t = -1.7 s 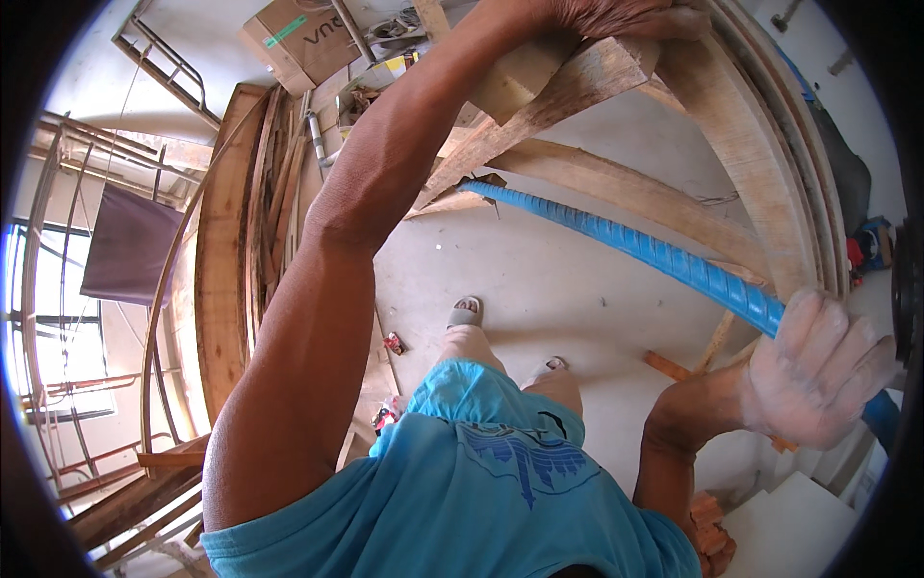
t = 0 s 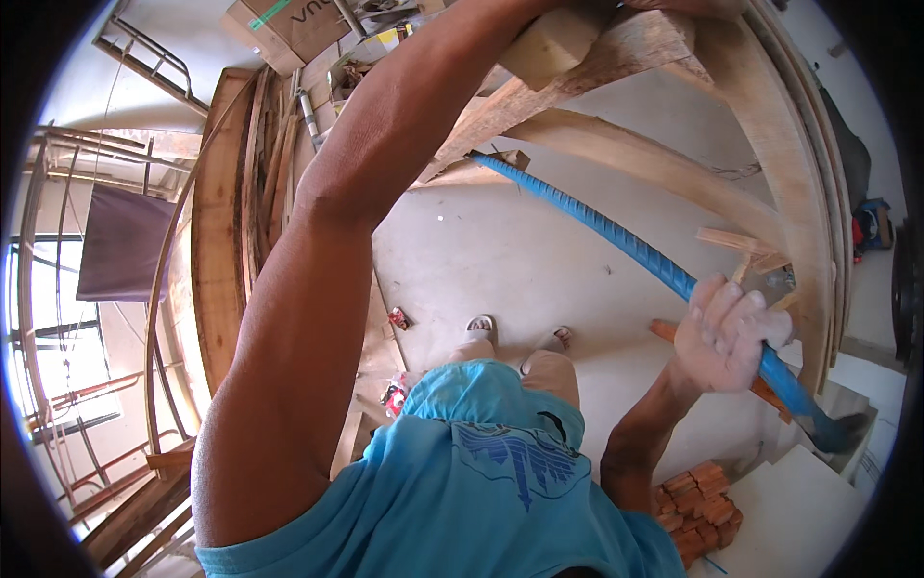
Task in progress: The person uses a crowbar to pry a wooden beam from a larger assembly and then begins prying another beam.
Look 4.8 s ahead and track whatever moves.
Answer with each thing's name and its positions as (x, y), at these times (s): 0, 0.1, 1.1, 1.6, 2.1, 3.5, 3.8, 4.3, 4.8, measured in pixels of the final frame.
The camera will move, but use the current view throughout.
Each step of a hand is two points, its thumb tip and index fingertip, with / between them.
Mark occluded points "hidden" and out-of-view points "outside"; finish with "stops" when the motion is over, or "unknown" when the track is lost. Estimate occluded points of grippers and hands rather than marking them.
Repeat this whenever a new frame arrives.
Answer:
blue crowbar: (657, 264) (648, 266) (614, 293) (625, 321) (619, 317) (623, 323) stops
short pale wooden beam: (469, 171) (471, 171) (457, 246) stops
right hand: (762, 332)/(753, 350) (740, 328)/(736, 345) (617, 279)/(618, 279) (619, 313)/(622, 318) (612, 309)/(642, 301) (618, 314)/(648, 309) (616, 313)/(646, 304) (615, 317)/(644, 312) (611, 316)/(610, 317)

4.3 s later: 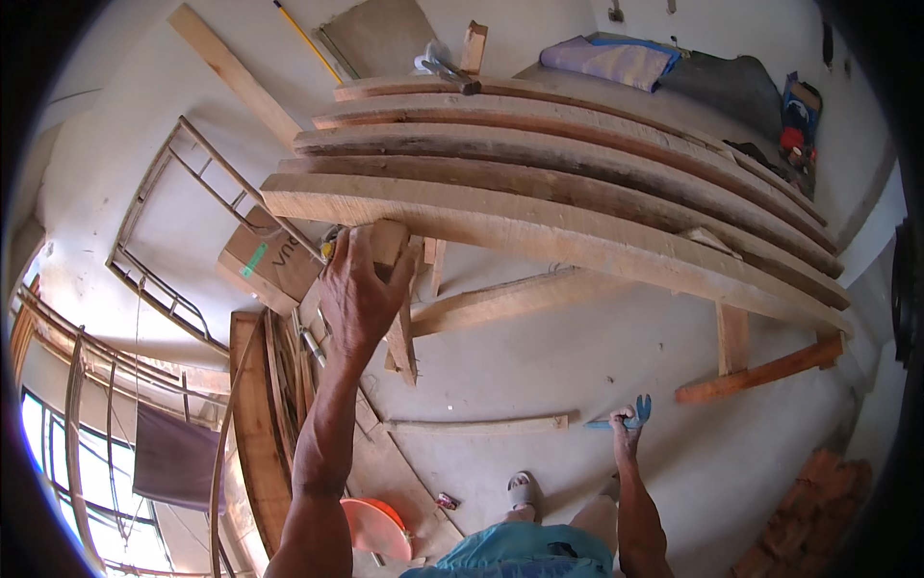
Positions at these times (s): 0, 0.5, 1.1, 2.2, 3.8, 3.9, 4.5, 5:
blue crowbar: (621, 420) (619, 420) (629, 428) (611, 435) (590, 483) (596, 488) (646, 535) (657, 517)
slatted wooden trestle assembly: (563, 166) (563, 166) (563, 166) (665, 135) (649, 124) (653, 144) (582, 184) (582, 184)
left hand: (409, 252)/(373, 236) (384, 239)/(360, 217) (384, 239)/(354, 219) (429, 239)/(403, 223) (421, 239)/(398, 232) (418, 229)/(389, 227) (389, 244)/(351, 225) (361, 249)/(334, 226)
right hand: (613, 417)/(641, 395) (605, 418)/(605, 420) (619, 423)/(630, 412) (617, 429)/(617, 432) (593, 487)/(591, 489) (594, 497)/(594, 499) outside (631, 569)/(629, 568)

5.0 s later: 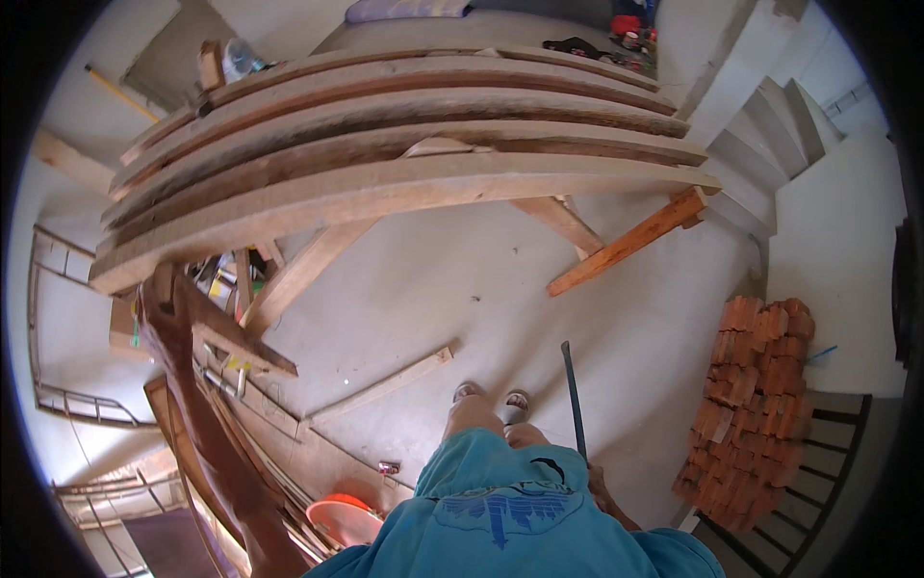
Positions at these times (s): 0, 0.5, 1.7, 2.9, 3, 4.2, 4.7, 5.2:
blue crowbar: (576, 412) (604, 415) (722, 335) (724, 201) (730, 197) (737, 210) (727, 203) (712, 200)
slatted wooden trestle assembly: (390, 123) (390, 123) (390, 123) (390, 123) (574, 139) (596, 190) (582, 280) (614, 309)
reddish wooden beam: (211, 66) (211, 66) hidden hidden hidden hidden (370, 165) (359, 193)
left hand: (173, 285)/(149, 276) (384, 261)/(338, 214) (581, 143)/(572, 130) (685, 230)/(687, 225) (684, 214)/(685, 205) (693, 286)/(702, 277) (685, 372)/(698, 364) (691, 379)/(703, 369)
right hand: (576, 468)/(574, 467) (585, 469)/(581, 469) (732, 374)/(728, 372) (765, 220)/(761, 219) (767, 212)/(763, 212) (763, 216)/(762, 217) (759, 213)/(758, 214) (749, 206)/(749, 205)

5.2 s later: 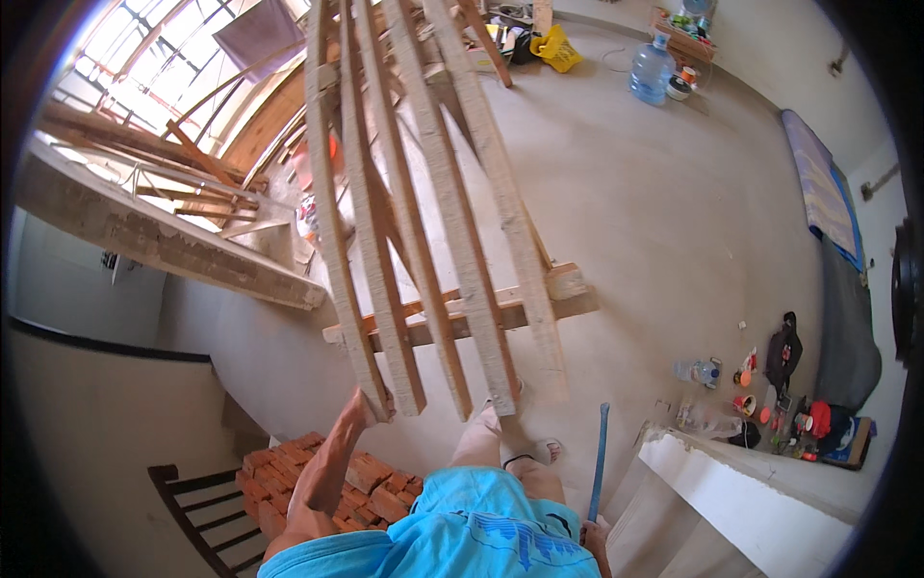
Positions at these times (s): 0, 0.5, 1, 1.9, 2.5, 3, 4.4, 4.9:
blue crowbar: (599, 470) (616, 468) (638, 459) (691, 376) (701, 347) (706, 315) (671, 81) (620, 34)
slatted wooden trestle assembly: (404, 195) (482, 214) (472, 207) outside stops
reddish wooden beam: (484, 40) hidden hidden hidden hidden (570, 8) (570, 8) outside
left hand: (378, 374)/(388, 393) (392, 364)/(408, 381) (386, 355)/(395, 364) (353, 394)/(361, 395) (614, 318)/(610, 296) (600, 325)/(596, 310) outside outside
right hand: (586, 524)/(588, 524) (600, 518)/(602, 519) (625, 496)/(625, 488) (690, 380)/(693, 377) (703, 360)/(705, 355) (722, 347)/(719, 343) (717, 100)/(706, 96) (676, 44)/(663, 39)

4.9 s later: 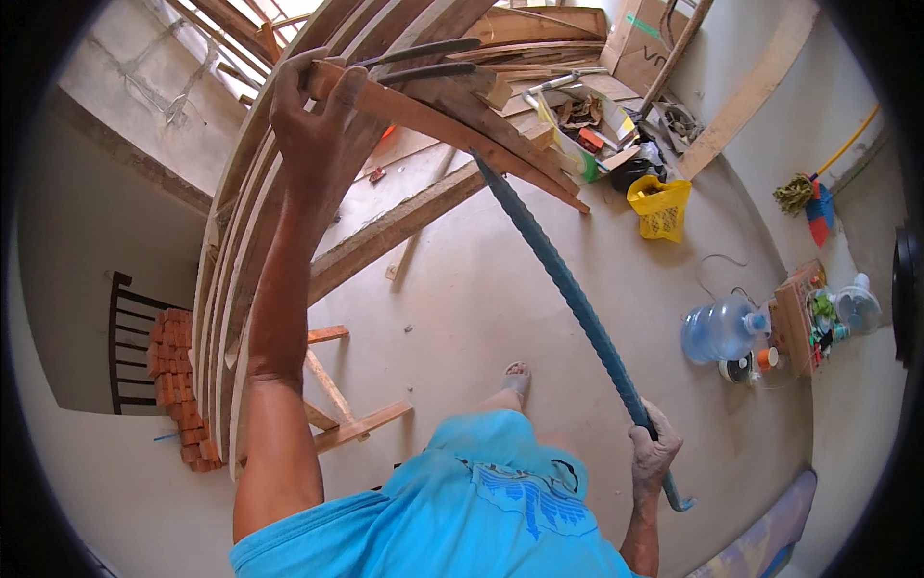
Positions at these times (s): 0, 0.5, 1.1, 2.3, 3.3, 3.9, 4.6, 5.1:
blue crowbar: (592, 329) (587, 276) (599, 283) (564, 297) (639, 256) (678, 177) (614, 256) (668, 211)
reddish wooden beam: (440, 129) (430, 134) (424, 136) (425, 127) (426, 116) (417, 123) stops
left hand: (363, 73)/(331, 54) (335, 69)/(318, 67) (346, 70)/(327, 63) (355, 66)/(332, 62) (303, 48)/(342, 64) (292, 58)/(335, 72) (300, 66)/(338, 67) (308, 67)/(349, 69)
right hand: (641, 430)/(643, 400) (673, 370)/(668, 338) (677, 379)/(674, 348) (612, 410)/(612, 377) (721, 380)/(718, 339) (809, 243)/(787, 202) (710, 370)/(703, 334) (784, 285)/(769, 238)

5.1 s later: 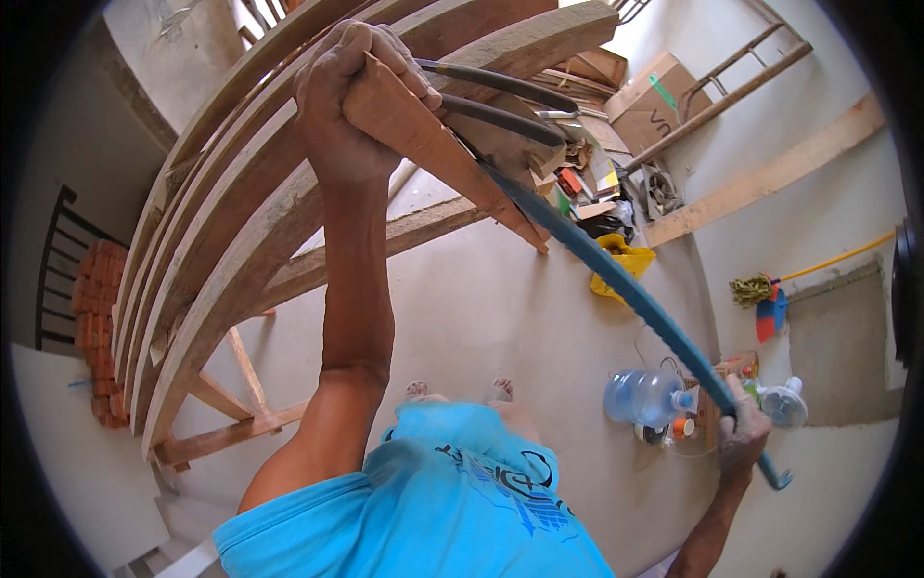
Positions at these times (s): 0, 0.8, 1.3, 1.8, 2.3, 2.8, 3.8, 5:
blue crowbar: (653, 315) (635, 313) (645, 353) (710, 271) (706, 261) (708, 216) (725, 356) (733, 221)
reddish wooden beam: (440, 152) (429, 150) (441, 152) (425, 152) (412, 150) (411, 150) (467, 146) (433, 134)
left hand: (343, 40)/(398, 67) (325, 45)/(378, 69) (374, 50)/(393, 57) (334, 44)/(385, 76) (318, 52)/(372, 73) (314, 58)/(367, 74) (390, 38)/(420, 60) (352, 192)/(297, 180)
right hand: (735, 414)/(737, 373) (721, 410)/(722, 373) (716, 486)/(735, 435) (822, 331)/(827, 292) (831, 304)/(833, 284) (833, 236)/(832, 219) (837, 474)/(866, 419) (884, 262)/(890, 291)

